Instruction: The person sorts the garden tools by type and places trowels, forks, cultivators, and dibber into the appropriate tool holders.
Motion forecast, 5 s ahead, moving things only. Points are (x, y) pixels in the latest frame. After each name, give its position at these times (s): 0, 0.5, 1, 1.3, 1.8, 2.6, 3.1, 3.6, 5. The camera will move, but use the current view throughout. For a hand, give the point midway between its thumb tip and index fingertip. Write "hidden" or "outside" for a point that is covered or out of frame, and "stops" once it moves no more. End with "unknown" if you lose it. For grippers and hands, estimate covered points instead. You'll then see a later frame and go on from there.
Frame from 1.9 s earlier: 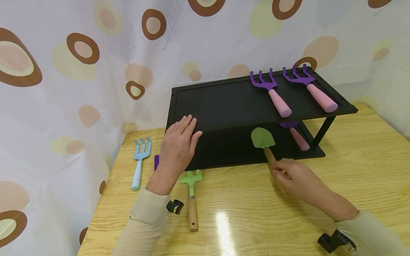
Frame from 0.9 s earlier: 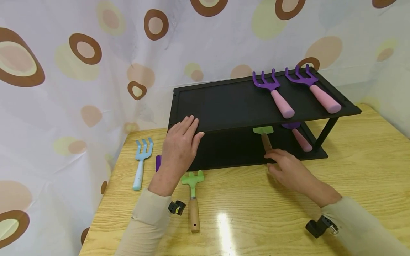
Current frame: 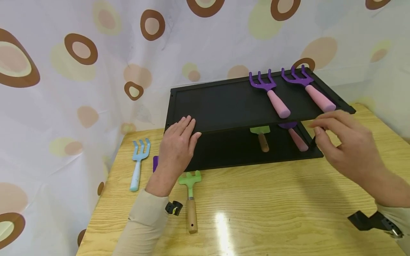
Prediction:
green rake with wooden handle: (191, 200) (191, 200) (191, 200) (191, 200) (191, 200) (191, 200) (191, 200) (192, 199) (205, 185)
left hand: (203, 127) (203, 127) (203, 127) (200, 126) (187, 136) (197, 159) (195, 179) (198, 200) (205, 189)
right hand: (313, 129) (312, 91) stops

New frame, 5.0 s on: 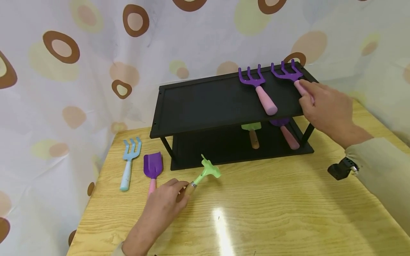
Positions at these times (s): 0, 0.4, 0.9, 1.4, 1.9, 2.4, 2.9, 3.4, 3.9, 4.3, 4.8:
green rake with wooden handle: (193, 184) (197, 178) (200, 162) (200, 141) (201, 128) (203, 121) (203, 121) (203, 121) (206, 119) (211, 113) (217, 102)
left hand: (194, 188) (198, 179) (200, 165) (199, 147) (201, 135) (203, 129) (201, 131) (192, 145) (204, 139) (214, 133) (226, 122)

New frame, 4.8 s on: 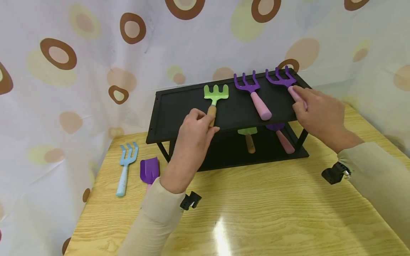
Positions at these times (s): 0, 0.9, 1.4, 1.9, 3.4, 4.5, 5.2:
purple shovel with pink handle: (149, 184) (149, 184) (149, 184) (149, 184) (149, 186) (144, 193) (161, 193)
left hand: (222, 125) (233, 115) (221, 119) (198, 138) (156, 190) (152, 195) (165, 197)

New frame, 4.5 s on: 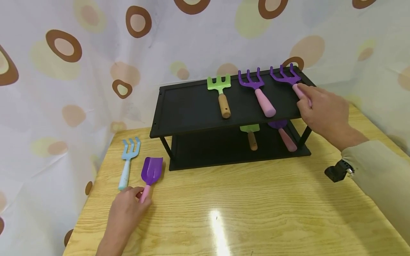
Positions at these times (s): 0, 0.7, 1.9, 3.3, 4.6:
purple shovel with pink handle: (147, 187) (164, 188) (201, 163) (205, 160) (204, 147)
left hand: (154, 190) (167, 192) (206, 166) (207, 182) (215, 174)

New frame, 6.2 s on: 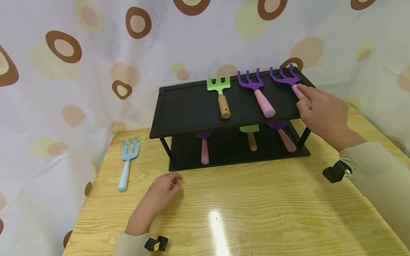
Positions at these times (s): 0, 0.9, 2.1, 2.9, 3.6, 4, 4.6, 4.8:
light blue garden fork: (127, 164) (127, 164) (130, 165) (130, 152) (128, 134) (133, 123) (155, 116) (160, 115)
left hand: (187, 180) (148, 168) (137, 176) (137, 161) (132, 146) (136, 136) (155, 128) (160, 127)

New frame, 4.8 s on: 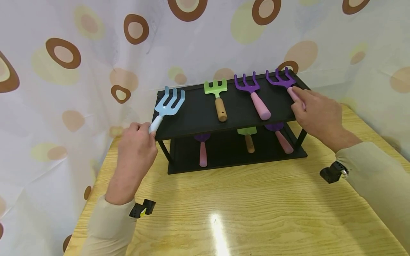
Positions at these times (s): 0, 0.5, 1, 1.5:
light blue garden fork: (158, 119) (166, 118) (173, 114) (178, 109)
left hand: (159, 130) (167, 127) (176, 123) (182, 116)

